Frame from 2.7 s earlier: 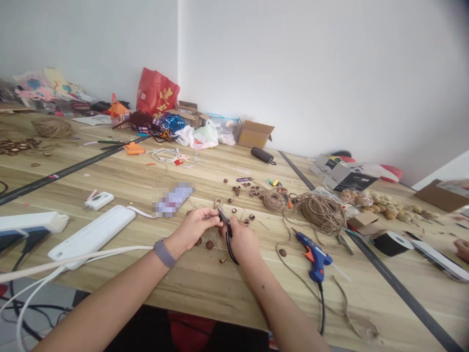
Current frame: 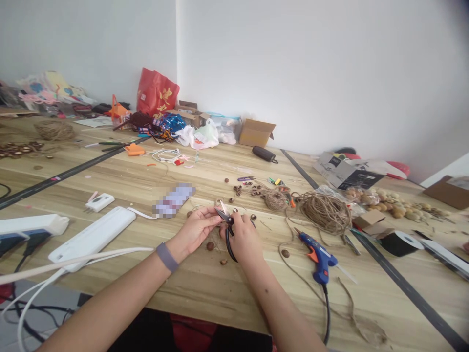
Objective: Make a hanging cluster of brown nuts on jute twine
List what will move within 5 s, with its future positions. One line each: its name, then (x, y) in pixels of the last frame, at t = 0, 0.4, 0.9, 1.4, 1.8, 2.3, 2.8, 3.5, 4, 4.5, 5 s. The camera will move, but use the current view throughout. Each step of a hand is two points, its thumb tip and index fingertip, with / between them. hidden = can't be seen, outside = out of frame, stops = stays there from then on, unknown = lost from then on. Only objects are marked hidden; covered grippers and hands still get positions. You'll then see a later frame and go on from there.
black scissors: (228, 233) (228, 233) (228, 234) (227, 234) (228, 235) (228, 236) (230, 233) (227, 233) (228, 235) (232, 229) (273, 233)
brown nut shell: (223, 218) (222, 219) (222, 218) (222, 218) (222, 219) (222, 219) (223, 219) (222, 217) (221, 219) (223, 218) (217, 205)
left hand: (224, 218)/(220, 210) (225, 221)/(219, 216) (225, 222)/(219, 217) (225, 220)/(220, 217) (226, 222)/(220, 217) (226, 223)/(222, 216) (225, 222)/(222, 215) (225, 220)/(221, 215) (226, 222)/(223, 216) (224, 220)/(222, 213) (216, 207)/(218, 207)
right hand: (225, 227)/(230, 223) (224, 228)/(229, 223) (224, 227)/(229, 224) (225, 228)/(229, 222) (225, 227)/(230, 223) (226, 226)/(229, 226) (227, 226)/(230, 228) (225, 227)/(230, 224) (225, 227)/(230, 225) (227, 224)/(232, 224) (265, 226)/(271, 233)

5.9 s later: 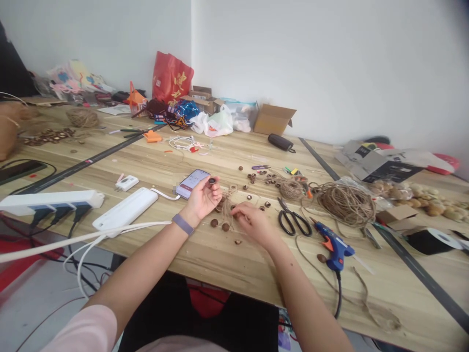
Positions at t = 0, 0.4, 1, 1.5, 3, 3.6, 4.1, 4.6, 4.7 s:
brown nut shell: (212, 182) (212, 181) (216, 185) (217, 187) (234, 198) (236, 198) stops
left hand: (210, 177)/(217, 178) (210, 169)/(217, 180) (217, 175)/(222, 184) (220, 180)/(222, 189) (235, 200)/(233, 193) (236, 200)/(233, 194) (236, 202)/(233, 193) (238, 206)/(238, 195) (239, 206)/(238, 192)
right hand: (238, 214)/(229, 216) (233, 212)/(229, 216) (237, 220)/(235, 218) (255, 200)/(249, 200) (237, 203)/(236, 202) (239, 203)/(238, 197) (242, 194)/(243, 195) (241, 198)/(238, 201) (242, 198)/(238, 199)

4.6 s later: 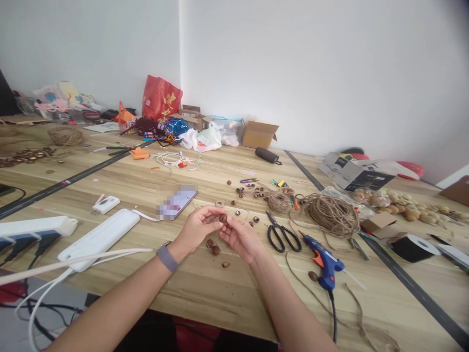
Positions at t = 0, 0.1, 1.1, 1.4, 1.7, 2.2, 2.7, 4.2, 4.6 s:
left hand: (224, 225)/(224, 213) (225, 225)/(224, 209) (222, 220)/(218, 213) (222, 219)/(220, 214) (222, 216)/(217, 217) (222, 218)/(214, 221) (222, 217)/(217, 220) stops
right hand: (226, 217)/(224, 219) (226, 217)/(224, 216) (222, 222)/(224, 217) (223, 220)/(220, 218) (221, 222)/(219, 217) (220, 224)/(217, 217) (221, 224)/(217, 216) (223, 224)/(216, 212) (222, 223)/(215, 212)

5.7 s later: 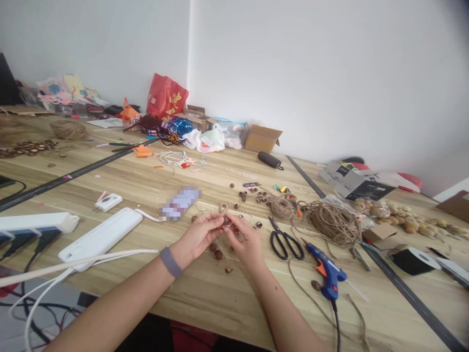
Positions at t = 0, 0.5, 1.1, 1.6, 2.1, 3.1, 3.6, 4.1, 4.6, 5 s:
right hand: (226, 228)/(222, 215) (230, 225)/(226, 217) (231, 225)/(229, 221) (230, 227)/(228, 219) (228, 228)/(224, 220) (227, 228)/(222, 220) (232, 222)/(225, 216) (222, 227)/(216, 227) (227, 228)/(222, 227) (231, 223)/(226, 214)

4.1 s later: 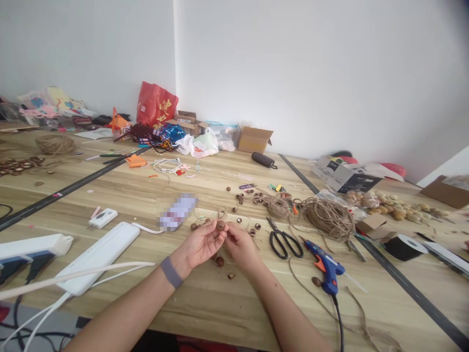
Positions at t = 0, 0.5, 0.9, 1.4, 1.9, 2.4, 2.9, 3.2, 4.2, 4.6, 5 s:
blue hot glue gun: (327, 267) (327, 267) (327, 267) (327, 267) (327, 267) (324, 263) (329, 264) (316, 234) (316, 216) (346, 248) (346, 261)
brown nut shell: (221, 226) (220, 224) (222, 225) (216, 218) (213, 218) (215, 220) (216, 223) stops
left hand: (220, 222)/(219, 224) (219, 222)/(219, 223) (223, 227)/(218, 223) (218, 221)/(215, 213) (216, 222)/(213, 215) (216, 224)/(215, 216) (217, 226)/(216, 220) stops
right hand: (221, 234)/(215, 234) (226, 233)/(221, 233) (229, 229)/(224, 220) (234, 223)/(229, 221) (239, 221)/(232, 220) (319, 261)/(323, 272) (326, 273)/(330, 285) (312, 249)/(315, 248) (312, 219)/(303, 218) (337, 238)/(331, 244) (334, 251)/(332, 258)

